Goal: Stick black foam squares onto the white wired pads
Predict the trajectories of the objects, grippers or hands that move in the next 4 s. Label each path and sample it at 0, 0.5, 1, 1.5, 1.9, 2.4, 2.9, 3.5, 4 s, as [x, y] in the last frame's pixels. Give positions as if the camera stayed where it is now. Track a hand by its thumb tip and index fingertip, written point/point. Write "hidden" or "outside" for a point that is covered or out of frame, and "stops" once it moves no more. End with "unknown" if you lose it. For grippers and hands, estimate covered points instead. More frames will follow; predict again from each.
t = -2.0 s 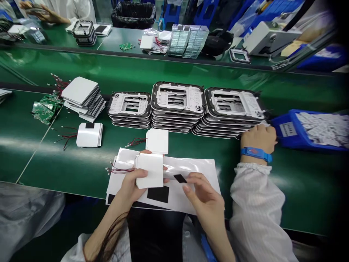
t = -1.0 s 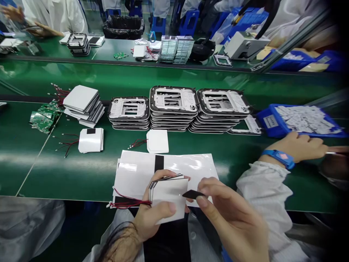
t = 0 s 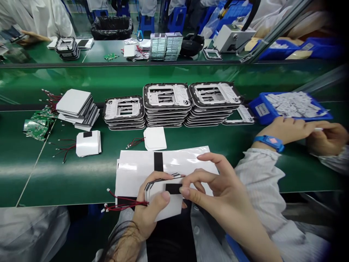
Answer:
stack of white wired pads: [165, 199] [163, 199] [163, 198] [162, 198] [162, 197] [162, 196] [168, 194] stops
white wired pad: [165, 200] [164, 200] [163, 200] [163, 199] [162, 198] [163, 197] [169, 195] stops
black foam square: [174, 188] [172, 189] [171, 187] [170, 185] [170, 185] [169, 182] [173, 181] stops
left hand: [170, 191]/[170, 179] [169, 192]/[168, 179] [171, 191]/[170, 179] [171, 190]/[169, 178] [170, 189]/[169, 177] [172, 183]/[166, 174] [177, 182]/[171, 175] stops
right hand: [181, 183]/[197, 163] [179, 181]/[193, 162] [177, 179]/[193, 162] [176, 180]/[191, 163] [176, 179]/[191, 163] [176, 182]/[189, 163] [179, 181]/[192, 164] [180, 178]/[196, 164] [180, 177]/[196, 165]

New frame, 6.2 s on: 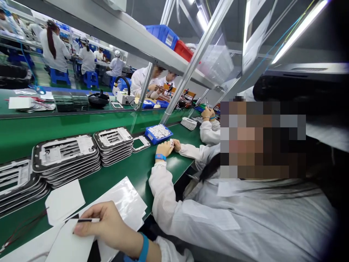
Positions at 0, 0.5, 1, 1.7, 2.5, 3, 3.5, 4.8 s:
stack of white wired pads: hidden hidden outside hidden hidden [61, 250] [70, 234] outside
white wired pad: [74, 240] [64, 241] outside outside outside stops
white wired pad: hidden hidden hidden hidden hidden [61, 250] [70, 234] outside
black foam square: [85, 221] [75, 221] outside outside outside stops
right hand: [70, 241]/[79, 222] [54, 235]/[70, 220] [33, 232]/[39, 232] [80, 204]/[85, 206] [100, 242]/[94, 241] [99, 236]/[94, 248] [100, 238]/[97, 249] outside/[86, 220]

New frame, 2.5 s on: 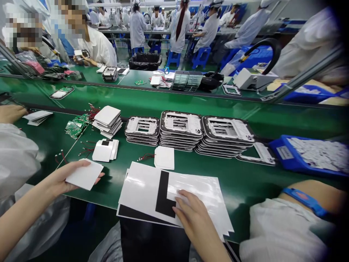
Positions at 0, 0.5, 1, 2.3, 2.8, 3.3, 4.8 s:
stack of white wired pads: [85, 175] [161, 188] [164, 183] [152, 210] [153, 208] [155, 211] [152, 220]
white wired pad: [85, 175] [161, 188] [164, 183] [152, 212] [153, 209] [155, 213] [153, 221]
black foam square: hidden hidden hidden [161, 206] [160, 199] [161, 200] [159, 207]
left hand: [92, 163]/[95, 165] [162, 181]/[159, 166] [167, 178]/[161, 163] [151, 211]/[161, 187] [158, 199]/[163, 188] [161, 203]/[166, 192] [160, 207]/[164, 197]
right hand: [178, 207]/[173, 202] [177, 202]/[171, 206] [178, 205]/[175, 210] [170, 200]/[194, 192] [166, 191]/[191, 186] [168, 194]/[192, 188] [164, 205]/[192, 198]

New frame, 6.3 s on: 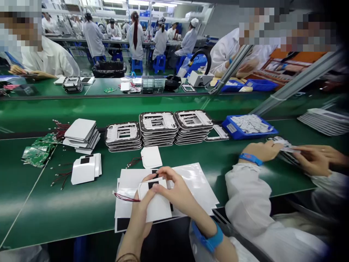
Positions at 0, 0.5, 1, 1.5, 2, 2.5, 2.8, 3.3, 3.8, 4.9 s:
stack of white wired pads: [155, 201] [149, 199] [145, 214] [142, 215] [149, 217] [146, 218] [144, 218] [148, 250] outside [72, 220]
white wired pad: [155, 201] [150, 197] [150, 207] [147, 208] [152, 209] [152, 208] [162, 201] [162, 198] [143, 213] [87, 168]
black foam square: [153, 186] [151, 183] [145, 194] [141, 197] [147, 198] [153, 187] [156, 181] [164, 192] [142, 212] hidden
left hand: [155, 184]/[149, 171] [145, 189]/[141, 172] [144, 214]/[142, 185] [144, 214]/[140, 188] [152, 220]/[145, 186] [149, 220]/[144, 184] [138, 213]/[138, 192] [150, 223]/[150, 218] [132, 244]/[133, 222] [68, 214]/[73, 193]
right hand: [153, 183]/[156, 176] [151, 179]/[149, 176] [151, 232]/[142, 201] [149, 236]/[142, 190] [154, 233]/[147, 191] [161, 224]/[156, 185] [164, 217]/[161, 177] [160, 218]/[165, 175] [140, 219]/[133, 196] [80, 165]/[83, 156]

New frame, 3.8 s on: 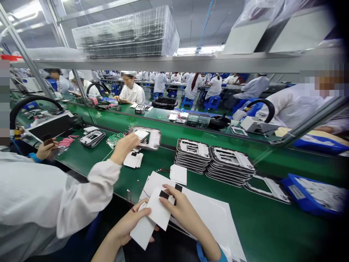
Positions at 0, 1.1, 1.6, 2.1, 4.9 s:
stack of white wired pads: [142, 229] [121, 180] [126, 184] [132, 188] [172, 202]
white wired pad: [160, 207] [131, 161] [133, 159] [135, 156] [135, 156]
black foam square: [164, 194] hidden hidden [139, 151] [139, 151]
left hand: [153, 208]/[154, 202] [123, 174]/[124, 167] unknown
right hand: [161, 199]/[159, 186] [133, 154]/[135, 150] unknown

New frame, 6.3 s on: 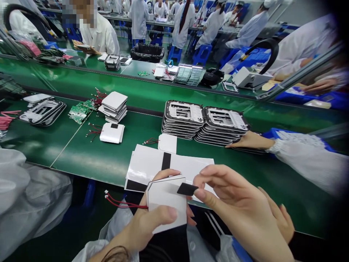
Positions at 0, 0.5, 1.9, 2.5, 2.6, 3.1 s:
stack of white wired pads: [167, 203] [166, 196] [167, 204] [166, 202] [166, 201] [164, 198]
black foam square: [187, 189] [185, 178] [174, 191] [173, 189] [172, 188] [169, 185]
left hand: [179, 211]/[177, 172] [177, 202]/[173, 170] [177, 194]/[181, 181] [178, 193]/[180, 180] [178, 192]/[180, 180] [174, 186]/[176, 177]
right hand: [194, 185]/[200, 177] [192, 181]/[205, 187] [180, 186]/[196, 187] [178, 184]/[192, 185] [177, 181]/[190, 183] [175, 179]/[187, 182]

